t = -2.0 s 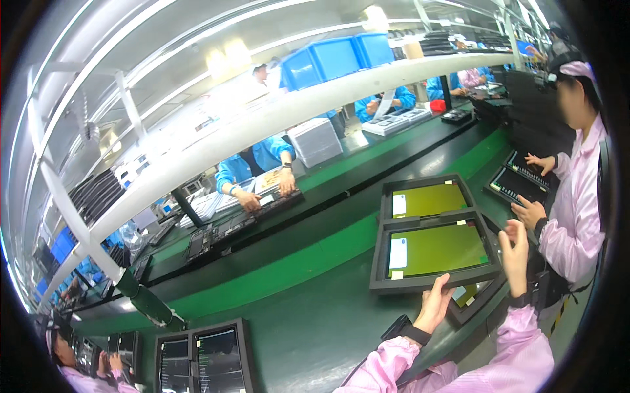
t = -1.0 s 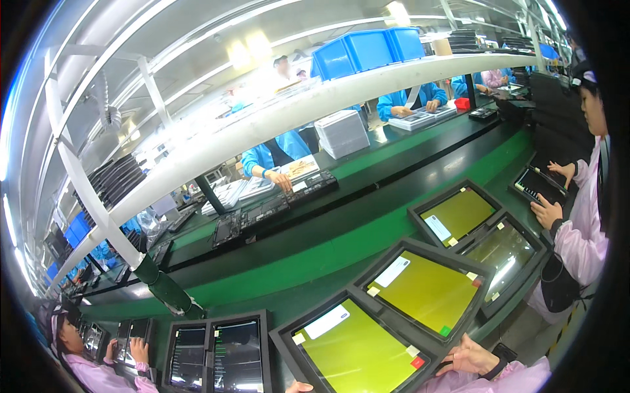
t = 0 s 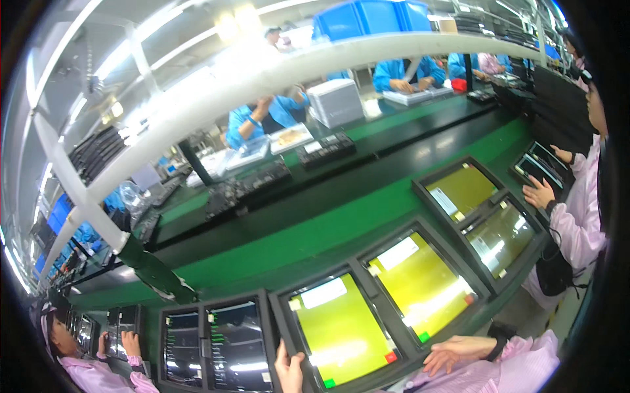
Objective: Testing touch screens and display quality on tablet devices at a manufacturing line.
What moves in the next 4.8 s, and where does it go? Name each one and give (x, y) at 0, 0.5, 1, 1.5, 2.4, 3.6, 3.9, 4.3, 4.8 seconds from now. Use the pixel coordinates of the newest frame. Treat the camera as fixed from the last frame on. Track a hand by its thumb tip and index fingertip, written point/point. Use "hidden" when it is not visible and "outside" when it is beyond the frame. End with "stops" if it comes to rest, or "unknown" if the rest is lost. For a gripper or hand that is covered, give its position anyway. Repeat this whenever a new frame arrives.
left hand: (306, 355)/(290, 338) (352, 387)/(350, 355) (351, 386)/(344, 363) (355, 384)/(364, 373) (317, 366)/(313, 348) (300, 336)/(291, 316) (310, 345)/(300, 323) (349, 390)/(349, 374) (354, 387)/(364, 380)
right hand: (440, 348)/(427, 360) (447, 329)/(443, 314) (447, 334)/(442, 315) (451, 324)/(445, 311) (448, 304)/(436, 288) (423, 272)/(412, 261) (427, 279)/(420, 268) (450, 333)/(447, 313) (454, 325)/(450, 313)

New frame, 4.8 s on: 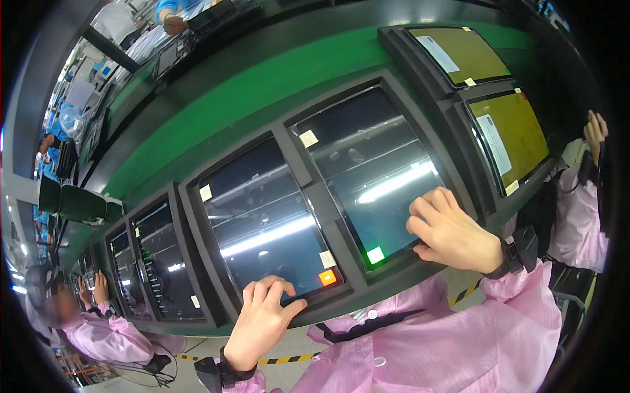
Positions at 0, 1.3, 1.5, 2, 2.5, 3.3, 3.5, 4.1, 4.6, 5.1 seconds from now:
left hand: (290, 314)/(300, 306) (282, 311)/(284, 303) (273, 295)/(277, 287) (220, 302)/(210, 293) (225, 298)/(215, 289) (208, 278)/(205, 274) (208, 276)/(203, 272) (210, 276)/(206, 273) (213, 283)/(209, 279) (213, 285)/(208, 280)
right hand: (422, 247)/(418, 230) (408, 243)/(415, 221) (324, 298)/(320, 271) (338, 234)/(342, 234) (321, 261)/(321, 257) (408, 221)/(410, 215) (401, 220)/(403, 214) (403, 218)/(405, 214) (406, 226)/(410, 222) (409, 228)/(410, 222)

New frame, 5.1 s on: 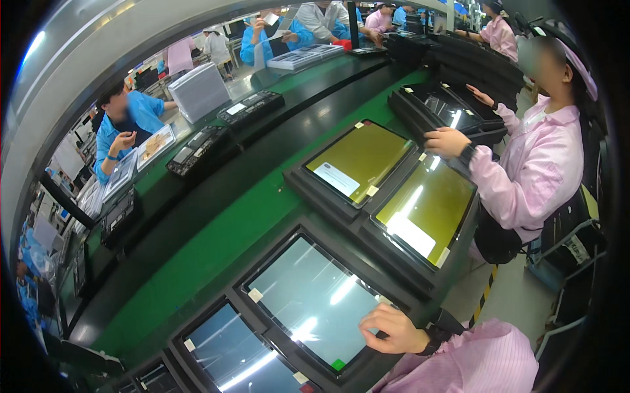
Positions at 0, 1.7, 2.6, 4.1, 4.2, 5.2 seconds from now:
left hand: outside (209, 384)/(192, 370) (194, 362)/(180, 347) outside/(267, 388) outside/(260, 388) (203, 364)/(186, 346)
right hand: (364, 332)/(362, 329) (320, 295)/(305, 285) (279, 293)/(265, 282) (408, 320)/(383, 308) (410, 320)/(385, 308) (406, 298)/(397, 283)

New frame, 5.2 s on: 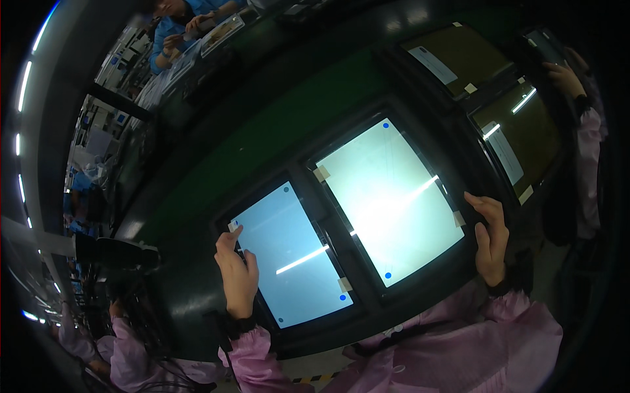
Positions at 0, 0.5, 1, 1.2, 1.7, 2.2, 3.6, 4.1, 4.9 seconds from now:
left hand: (244, 253)/(231, 231) (310, 317)/(303, 295) (333, 329)/(333, 305) (295, 307)/(285, 290) (277, 218)/(271, 192) (282, 244)/(277, 214) (281, 267)/(274, 241) (284, 332)/(278, 304) (276, 339)/(262, 321)
right hand: (478, 226)/(475, 204) (479, 226)/(473, 206) (479, 225)/(475, 204) (472, 205)/(462, 174) (401, 145)/(391, 125) (410, 180)/(398, 159) (414, 200)/(400, 178) (414, 284)/(391, 262) (424, 272)/(397, 244)

